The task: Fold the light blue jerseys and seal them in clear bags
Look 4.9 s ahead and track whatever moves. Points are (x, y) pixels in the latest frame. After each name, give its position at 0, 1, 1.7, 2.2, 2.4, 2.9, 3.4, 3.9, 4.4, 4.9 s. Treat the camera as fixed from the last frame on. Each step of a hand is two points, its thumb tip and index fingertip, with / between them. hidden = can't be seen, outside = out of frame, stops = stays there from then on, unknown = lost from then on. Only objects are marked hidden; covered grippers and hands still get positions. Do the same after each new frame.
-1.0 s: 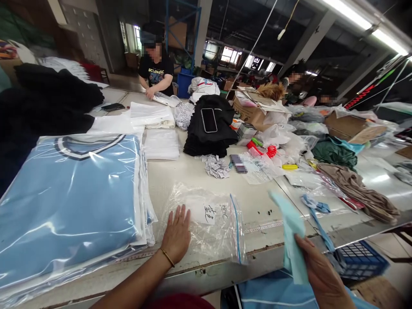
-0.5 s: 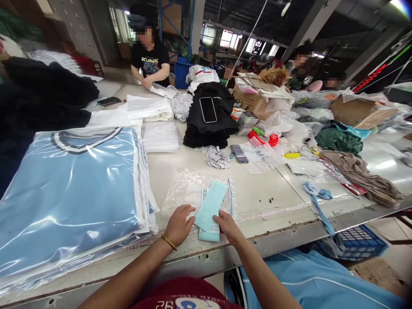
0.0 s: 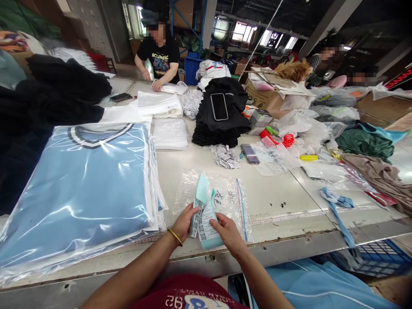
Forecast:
light blue QR label strip: (200, 199) (203, 223) (213, 199) (215, 227) (216, 231) (215, 240) (217, 230) (236, 219) (212, 205) (197, 205)
long light blue QR label strip: (209, 225) (226, 217) stops
left hand: (201, 206)/(203, 204) (204, 222)/(204, 208) (198, 215)/(203, 203) (203, 210)/(204, 210) (203, 210)/(203, 202) (205, 214)/(200, 198) (205, 215)/(198, 198) (204, 216)/(204, 213) (201, 221)/(206, 208) (206, 225)/(207, 211)
right hand: (211, 220)/(206, 215) (214, 218)/(214, 206) (240, 220)/(244, 219) (223, 274)/(220, 268) (235, 239)/(232, 235) (215, 215)/(214, 204) (215, 216)/(214, 205) (216, 219)/(215, 210) (229, 221)/(232, 216) (222, 224)/(226, 216)

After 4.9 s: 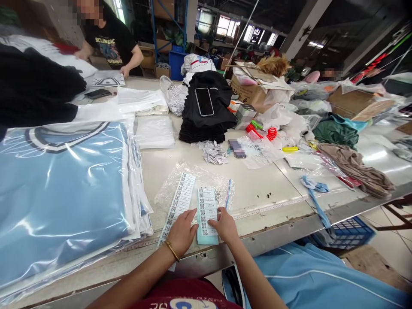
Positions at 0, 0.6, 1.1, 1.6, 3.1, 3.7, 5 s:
long light blue QR label strip: (207, 215) (218, 219) (287, 258) (270, 227) (211, 229) (222, 231) hidden
folded light blue QR label strip: hidden (206, 206) (204, 208) (192, 207) (200, 215) (198, 217) (196, 216)
left hand: (196, 224)/(196, 209) (208, 239)/(207, 220) (204, 225)/(208, 223) (187, 208)/(186, 203) (198, 225)/(200, 209) (195, 223)/(194, 207) (190, 204)/(187, 196)
right hand: (212, 221)/(216, 211) (251, 219)/(248, 217) unknown

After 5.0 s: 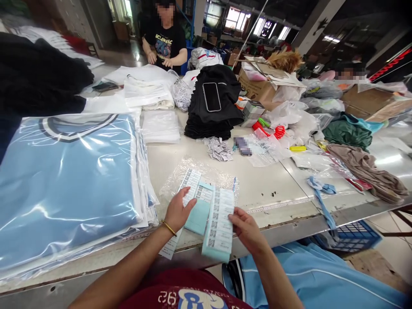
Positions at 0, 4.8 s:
light blue QR label strip: (185, 197) (200, 188)
long light blue QR label strip: (219, 223) (210, 193)
right hand: (228, 215)/(225, 211) (243, 221)/(242, 221)

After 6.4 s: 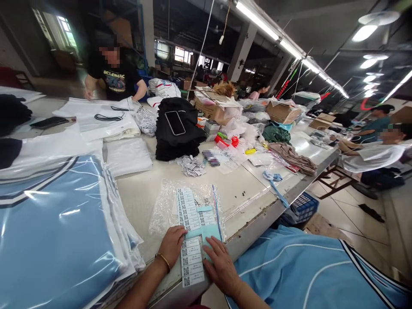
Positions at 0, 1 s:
long light blue QR label strip: (192, 227) (189, 218)

